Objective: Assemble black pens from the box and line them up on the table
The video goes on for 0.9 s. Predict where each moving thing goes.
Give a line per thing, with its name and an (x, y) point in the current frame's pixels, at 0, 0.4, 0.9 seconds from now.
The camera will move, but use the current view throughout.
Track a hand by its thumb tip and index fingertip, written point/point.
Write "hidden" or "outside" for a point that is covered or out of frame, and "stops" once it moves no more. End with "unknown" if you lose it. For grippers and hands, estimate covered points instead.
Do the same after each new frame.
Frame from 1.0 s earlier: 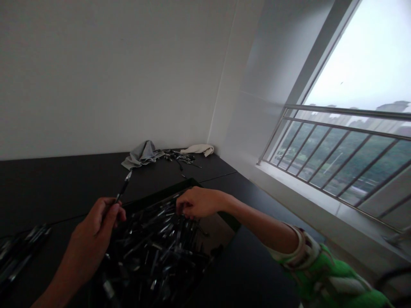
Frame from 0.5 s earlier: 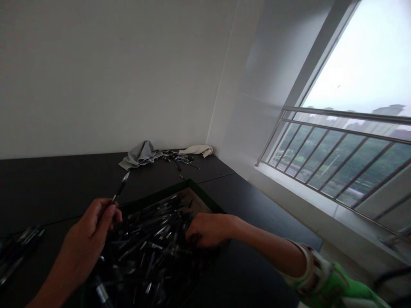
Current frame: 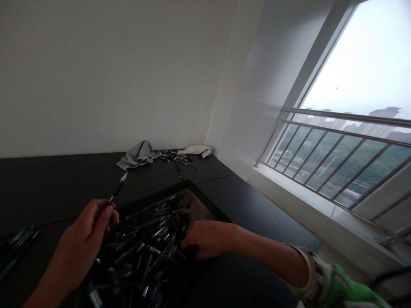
right hand: (195, 256)/(187, 255) (197, 256)/(190, 256) (209, 231)/(209, 231)

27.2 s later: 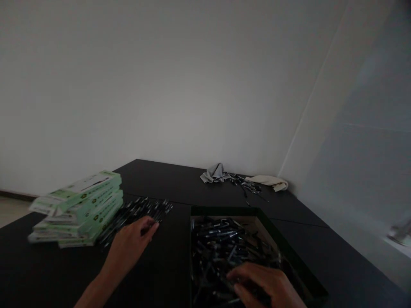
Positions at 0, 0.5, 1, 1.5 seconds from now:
dark green box of pen parts: (239, 257) (239, 257) (245, 244) (250, 235)
left hand: (157, 223)/(154, 229) (142, 218)/(138, 212) (175, 258)/(176, 239) (179, 245)/(180, 233)

